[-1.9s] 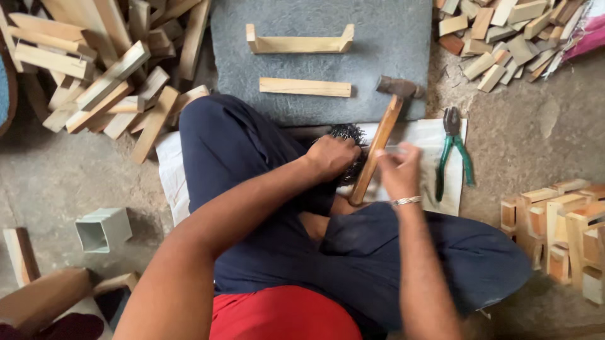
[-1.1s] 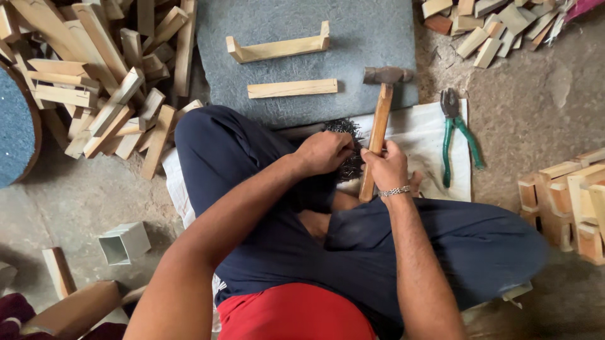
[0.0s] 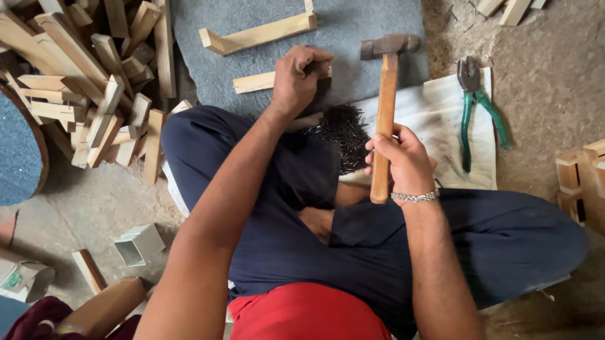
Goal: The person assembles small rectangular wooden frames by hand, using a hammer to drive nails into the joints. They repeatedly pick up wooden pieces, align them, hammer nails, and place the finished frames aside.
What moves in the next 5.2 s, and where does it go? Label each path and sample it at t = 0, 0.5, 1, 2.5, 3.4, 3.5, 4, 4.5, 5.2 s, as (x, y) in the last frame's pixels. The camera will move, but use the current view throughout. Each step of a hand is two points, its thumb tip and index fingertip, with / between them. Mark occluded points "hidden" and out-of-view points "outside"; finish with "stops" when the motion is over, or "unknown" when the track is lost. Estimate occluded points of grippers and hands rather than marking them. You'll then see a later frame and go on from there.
wooden-handled hammer: (386, 106) (385, 104) (372, 107) (365, 108) (364, 94) (367, 97) (349, 96) (369, 93) (369, 133)
straight wooden slat: (274, 80) (277, 77) (274, 73) (271, 76) (271, 78) (272, 80) (268, 79) (271, 76) (246, 24)
left hand: (321, 64)/(325, 57) (323, 67)/(328, 63) (325, 67)/(327, 62) (324, 74)/(314, 28) (291, 81)/(286, 70) (293, 81)/(287, 72) (289, 81)/(285, 72) (290, 82)/(285, 72) (271, 21)/outside
right hand: (377, 135)/(377, 128) (376, 138)/(379, 118) (357, 156)/(377, 126) (358, 158)/(376, 129) (354, 163)/(371, 131) (348, 162)/(365, 131) (340, 155)/(350, 123) (347, 149)/(365, 117) (312, 42)/outside

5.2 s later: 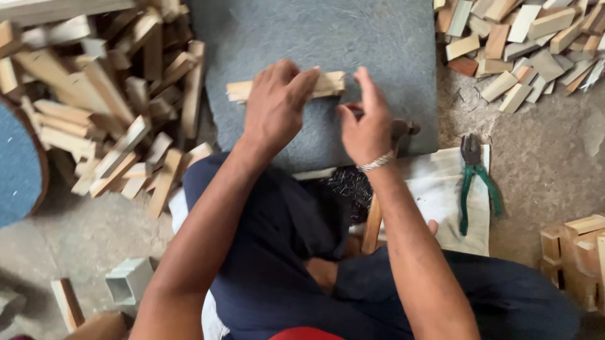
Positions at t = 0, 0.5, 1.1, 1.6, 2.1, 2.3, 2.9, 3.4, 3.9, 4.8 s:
wooden-handled hammer: (376, 210) (376, 210) (376, 210) (376, 210) (376, 210) (376, 210) (410, 173) (404, 112) (409, 114) (531, 78)
U-shaped wooden frame piece: (288, 95) (277, 98) (274, 104) (276, 104) (274, 102) (281, 101) (293, 101) stops
left hand: (310, 89)/(319, 70) (339, 90)/(339, 63) (339, 95)/(337, 68) (341, 93)/(337, 70) (339, 91)/(337, 70) (339, 94)/(337, 70) (333, 91)/(330, 78) (337, 86)/(329, 78) stops
right hand: (341, 107)/(360, 69) (336, 93)/(341, 65) (335, 97)/(340, 70) (335, 95)/(341, 70) (337, 97)/(346, 64) (357, 116)/(378, 87) (385, 197)/(386, 179) (358, 166)/(373, 136) (364, 170)/(388, 131) (405, 161)/(456, 119)

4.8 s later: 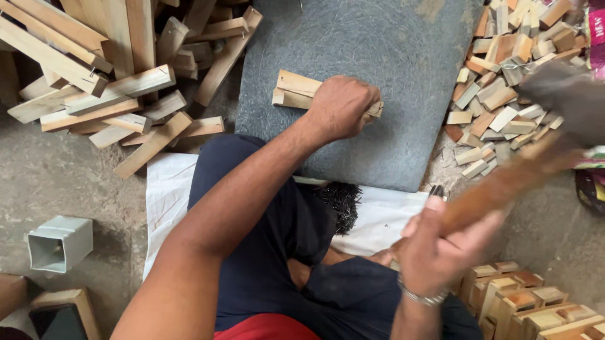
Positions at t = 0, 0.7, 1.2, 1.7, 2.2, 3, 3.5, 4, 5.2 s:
wooden-handled hammer: (510, 179) (433, 161) (408, 188) (382, 203) (373, 180) (368, 177) (367, 178) (367, 176) (384, 152)
straight wooden slat: (326, 93) (327, 96) (320, 103) (316, 98) (309, 97) (310, 93) (310, 95) (309, 92) (318, 98)
U-shaped wooden frame piece: (314, 104) (314, 107) (311, 116) (314, 133) (314, 131) (315, 128) (315, 131) (313, 127) (315, 110)
left hand: (367, 116)/(367, 107) (367, 120)/(368, 109) (365, 143)/(365, 133) (347, 132)/(353, 122) (336, 127)/(356, 96) (339, 127)/(358, 95) (338, 126)/(357, 95) (338, 125)/(356, 93) (352, 102)/(350, 100)
right hand: (430, 202)/(474, 187) (394, 195)/(422, 176) (378, 214)/(394, 197) (355, 226)/(374, 213) (346, 202)/(370, 189) (344, 200)/(369, 189) (344, 198)/(368, 187) (342, 197)/(366, 186) (363, 179)/(396, 159)

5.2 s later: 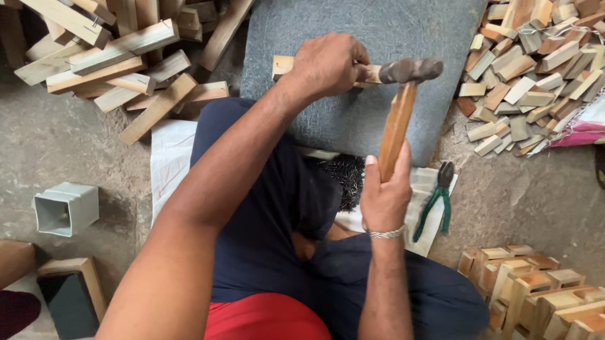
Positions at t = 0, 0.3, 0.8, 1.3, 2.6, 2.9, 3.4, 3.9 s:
wooden-handled hammer: (396, 125) (551, 249) (439, 140) (388, 166) (419, 163) stops
straight wooden slat: (329, 69) (332, 70) (331, 74) (357, 60) (383, 68) (372, 64) (376, 66) (387, 67)
U-shaped wooden frame piece: (326, 82) (330, 83) (329, 85) (350, 74) (380, 77) (368, 73) (373, 75) (386, 75)
left hand: (365, 72)/(363, 70) (365, 72)/(356, 68) (363, 68)/(361, 65) (363, 54)/(369, 35) (415, 70)/(412, 65) (411, 72)/(408, 68) (412, 73)/(412, 67) (397, 73)/(400, 70)
right hand: (373, 153)/(409, 133) (436, 194)/(487, 172) (393, 168)/(429, 151) (370, 176)/(375, 170) (403, 98)/(427, 68) (407, 96)/(427, 71) (419, 89)/(427, 65) (425, 88)/(449, 67)

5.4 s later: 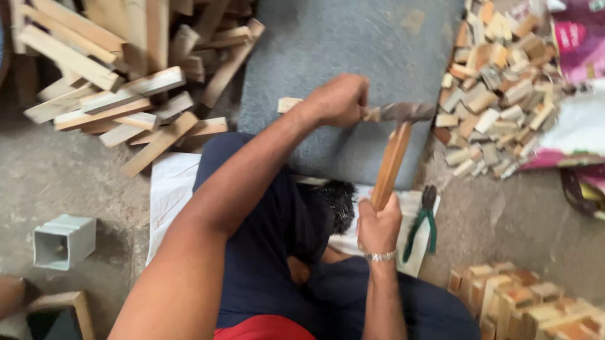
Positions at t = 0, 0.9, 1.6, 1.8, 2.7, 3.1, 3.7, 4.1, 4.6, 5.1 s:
wooden-handled hammer: (392, 159) (389, 201) (421, 254) stops
straight wooden slat: (329, 110) (318, 122) (361, 203) (369, 215) (383, 227) (378, 216) (308, 143) (308, 132) (306, 132) (319, 121)
U-shaped wooden frame piece: (327, 117) (306, 150) (337, 171) (332, 190) (343, 210) (343, 205) (297, 146) (296, 139) (290, 138) (301, 127)
left hand: (362, 112)/(358, 105) (339, 164)/(350, 154) (358, 222)/(348, 168) (351, 216)/(348, 196) (344, 211)/(359, 213) (343, 211)/(359, 202) (329, 161)/(341, 146) (330, 146)/(340, 127) (333, 152)/(346, 131) (341, 205)/(351, 197)
right hand: (380, 205)/(389, 200) (351, 213)/(355, 213) (349, 236)/(367, 220) (349, 247)/(351, 230) (380, 277)/(372, 235) (370, 278)/(370, 236) (349, 169)/(350, 149) (320, 206)/(319, 202) (316, 208)/(316, 206) (350, 200)/(351, 199)

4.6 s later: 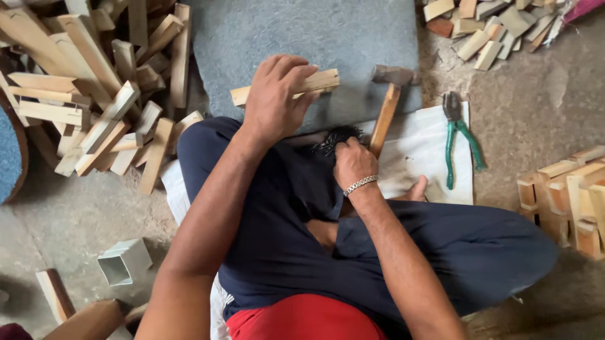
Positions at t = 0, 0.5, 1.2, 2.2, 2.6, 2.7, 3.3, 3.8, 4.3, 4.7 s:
wooden-handled hammer: (386, 118) (386, 118) (386, 118) (390, 117) (397, 113) (397, 113) (395, 113) (403, 105) (381, 118) (400, 116)
straight wooden slat: (285, 87) (293, 68) (293, 68) (297, 71) (298, 72) (299, 71) (298, 74) (300, 75) (288, 79) (288, 80)
U-shaped wooden frame piece: (286, 97) (292, 81) (292, 81) (284, 88) (285, 88) (285, 87) (286, 90) stops
small dark nail: hidden (361, 142) (323, 89) hidden hidden hidden hidden hidden (345, 68) (343, 72)
left hand: (317, 96)/(316, 67) (349, 148)/(356, 135) (327, 77)/(330, 75) (346, 61)/(355, 52) (347, 65)/(357, 55) (347, 66)/(358, 55) (346, 69)/(357, 56) (347, 73)/(360, 59) (344, 74)/(333, 18) (344, 76)/(327, 18)
right hand: (343, 155)/(342, 153) (365, 137)/(367, 135) (366, 142)/(363, 140) (370, 145)/(380, 136) (390, 139)/(385, 124) (389, 139)/(384, 124) (385, 137)/(383, 128) (385, 139)/(388, 128) (379, 165)/(405, 129) (386, 162)/(417, 127)

